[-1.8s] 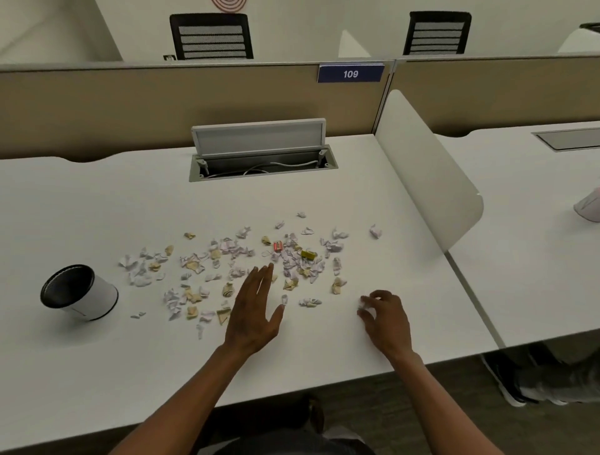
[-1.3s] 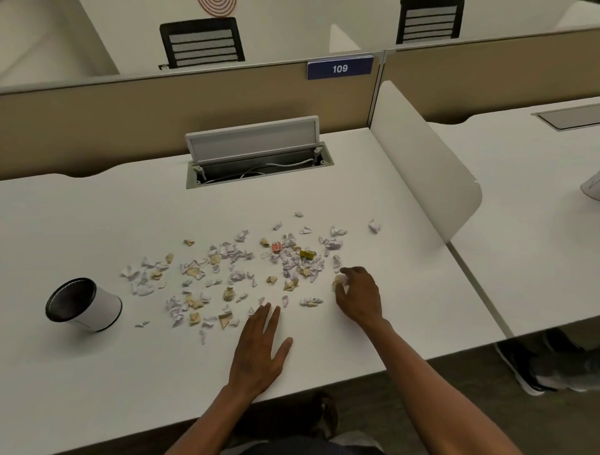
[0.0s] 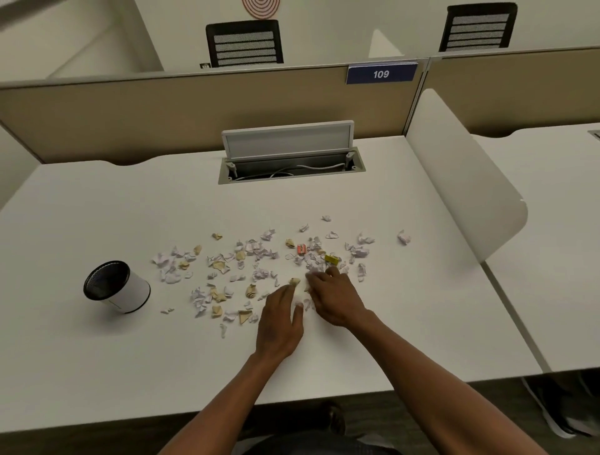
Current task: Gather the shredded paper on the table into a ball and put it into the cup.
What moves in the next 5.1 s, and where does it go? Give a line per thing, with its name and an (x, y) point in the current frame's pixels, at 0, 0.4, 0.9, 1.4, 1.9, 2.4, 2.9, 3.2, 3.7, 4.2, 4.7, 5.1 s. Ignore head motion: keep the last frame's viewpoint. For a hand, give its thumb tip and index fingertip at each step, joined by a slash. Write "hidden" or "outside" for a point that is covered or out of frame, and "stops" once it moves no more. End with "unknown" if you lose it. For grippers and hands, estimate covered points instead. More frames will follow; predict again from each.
first bunch of white and yellow paper scraps: (313, 287) (322, 296) (322, 302) (318, 304) (321, 307) (318, 309) (318, 307) (318, 304) (287, 282) (203, 255) (107, 262) (113, 268)
left hand: (299, 302)/(292, 282) (312, 301)/(308, 276) (302, 300)/(296, 277) (300, 304)/(293, 283) (291, 313)/(288, 285) (313, 332)/(301, 291) (314, 316)/(313, 299) (308, 313)/(307, 298) (276, 289)/(275, 276) (186, 266)/(181, 254) (90, 273)/(86, 265) (84, 281)/(90, 270)
right hand: (312, 289)/(309, 273) (347, 284)/(335, 266) (348, 297)/(329, 273) (338, 295)/(318, 270) (353, 298)/(338, 273) (325, 333)/(332, 278) (313, 320)/(315, 296) (309, 313)/(312, 296) (278, 294)/(280, 278) (188, 272)/(189, 259) (88, 279)/(95, 264) (96, 290)/(96, 263)

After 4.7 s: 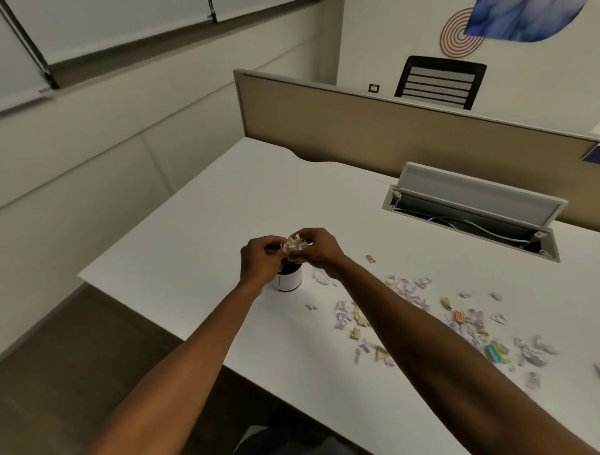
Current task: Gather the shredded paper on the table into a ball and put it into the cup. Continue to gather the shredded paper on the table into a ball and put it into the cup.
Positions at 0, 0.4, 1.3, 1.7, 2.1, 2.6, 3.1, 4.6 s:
first bunch of white and yellow paper scraps: (294, 245) (292, 251) (286, 267) stops
left hand: (287, 251)/(286, 243) (276, 254)/(282, 247) (323, 312)/(320, 295) (352, 343)/(348, 309) (332, 310)/(333, 289) (316, 325)/(314, 301) (316, 325)/(314, 302) (350, 348)/(341, 301)
right hand: (286, 257)/(292, 245) (284, 267)/(287, 243) (373, 308)/(368, 299) (390, 334)/(384, 325) (367, 331)/(359, 302) (360, 318)/(352, 295) (392, 336)/(382, 311) (359, 373)/(394, 323)

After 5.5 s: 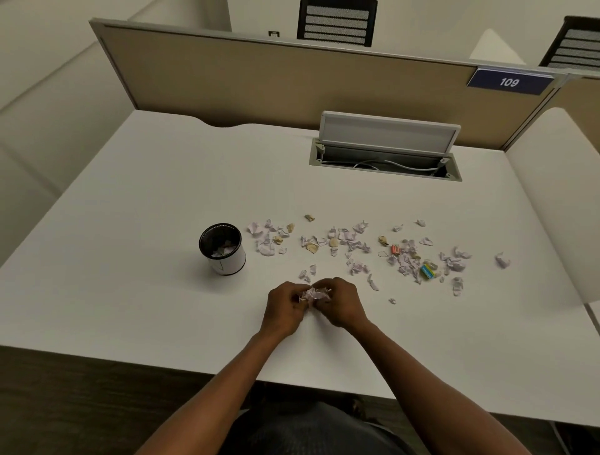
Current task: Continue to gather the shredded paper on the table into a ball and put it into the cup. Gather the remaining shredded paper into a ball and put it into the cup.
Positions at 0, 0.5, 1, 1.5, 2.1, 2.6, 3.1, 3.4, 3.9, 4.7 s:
second bunch of white and yellow paper scraps: (314, 296) (281, 258) (221, 233) (222, 248) stops
third bunch of white and yellow paper scraps: (269, 236) (269, 236) (269, 236) (269, 236) (269, 236) (269, 236) (266, 238) (268, 252) (272, 266) (285, 269)
left hand: (309, 302)/(308, 288) (279, 259)/(278, 248) (223, 235)/(217, 227) (204, 239)/(203, 225) (270, 292)/(270, 271) (271, 294)/(267, 271) (270, 293)/(266, 270) (271, 293)/(267, 271) (270, 294)/(266, 271) (270, 295)/(257, 265)
right hand: (313, 302)/(313, 290) (278, 266)/(279, 254) (225, 245)/(229, 233) (236, 232)/(225, 220) (324, 282)/(313, 262) (288, 259)/(277, 241) (263, 259)/(255, 244) (272, 235)/(263, 222) (284, 258)/(276, 255) (322, 258)/(315, 236)

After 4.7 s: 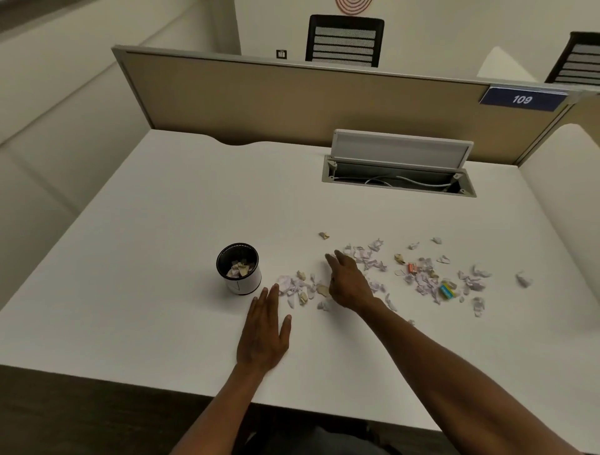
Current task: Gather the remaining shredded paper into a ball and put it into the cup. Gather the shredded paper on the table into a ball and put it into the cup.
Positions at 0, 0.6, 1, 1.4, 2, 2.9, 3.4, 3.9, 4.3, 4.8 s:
third bunch of white and yellow paper scraps: (302, 289) (307, 291) (316, 293) (311, 293) (310, 296) (255, 242) (238, 253) (240, 266) stops
left hand: (287, 316)/(273, 285) (294, 304)/(281, 277) (298, 294)/(292, 274) (305, 310)/(294, 269) (310, 305)/(309, 301) (261, 244)/(260, 238) (241, 261)/(242, 259) (227, 264)/(237, 247) (292, 310)/(293, 286) (289, 316)/(285, 293)
right hand: (339, 277)/(331, 255) (327, 301)/(330, 278) (326, 323)/(343, 282) (313, 320)/(325, 268) (316, 299)/(314, 296) (264, 248)/(263, 242) (244, 255)/(241, 244) (274, 252)/(261, 244) (342, 279)/(328, 263) (310, 338)/(313, 311)

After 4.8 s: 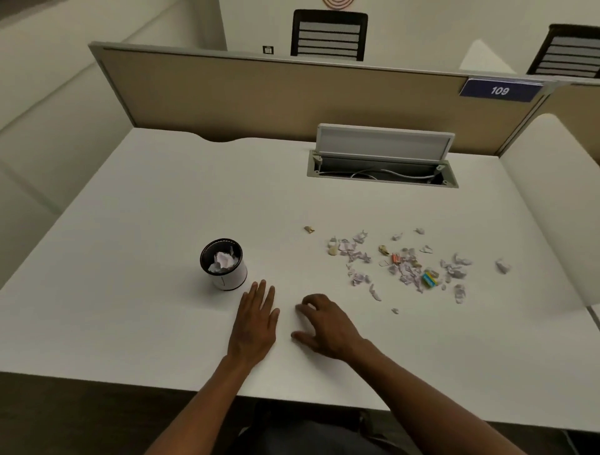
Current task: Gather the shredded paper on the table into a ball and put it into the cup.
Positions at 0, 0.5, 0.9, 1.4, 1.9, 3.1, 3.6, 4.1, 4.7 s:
fourth bunch of white and yellow paper scraps: (361, 281) (361, 281) (361, 281) (360, 288) (357, 280) (357, 299) (342, 303) (345, 306) (341, 303)
left hand: (275, 309)/(270, 287) (275, 310)/(270, 288) (277, 308)/(271, 287) (315, 303)/(306, 276) (317, 305)/(310, 279) (342, 293)/(343, 272) (334, 324)/(325, 285) (341, 328)/(335, 287) (336, 310)/(340, 306)
right hand: (295, 330)/(299, 304) (372, 300)/(370, 294) (382, 308)/(378, 294) (371, 298)/(362, 282) (362, 279)/(351, 263) (375, 303)/(374, 285) (357, 293)/(353, 274) (350, 328)/(361, 290) (340, 305)/(339, 300)

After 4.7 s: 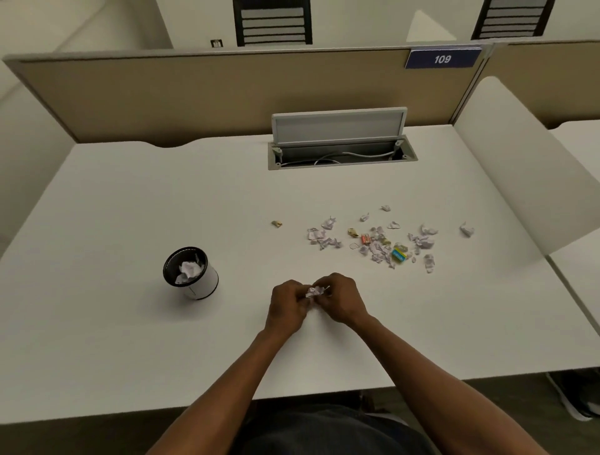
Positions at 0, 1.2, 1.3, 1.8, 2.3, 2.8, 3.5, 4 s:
fourth bunch of white and yellow paper scraps: (316, 292) (190, 264) (188, 265) (187, 268) stops
fifth bunch of mostly white paper scraps: (323, 235) (323, 235) (323, 235) (323, 235) (323, 235) (327, 237) (318, 247) (328, 251)
left hand: (312, 299)/(315, 295) (181, 270)/(183, 263) (181, 267)/(183, 264) (212, 270)/(209, 256) (286, 230)/(276, 212) (321, 253)/(310, 229) (301, 243)/(293, 226) (325, 260)/(317, 237)
right hand: (315, 295)/(313, 290) (189, 264)/(179, 257) (187, 265)/(177, 256) (249, 254)/(237, 246) (327, 295)/(320, 288) (345, 263)/(339, 256) (328, 248)/(320, 236) (340, 254)/(332, 234)

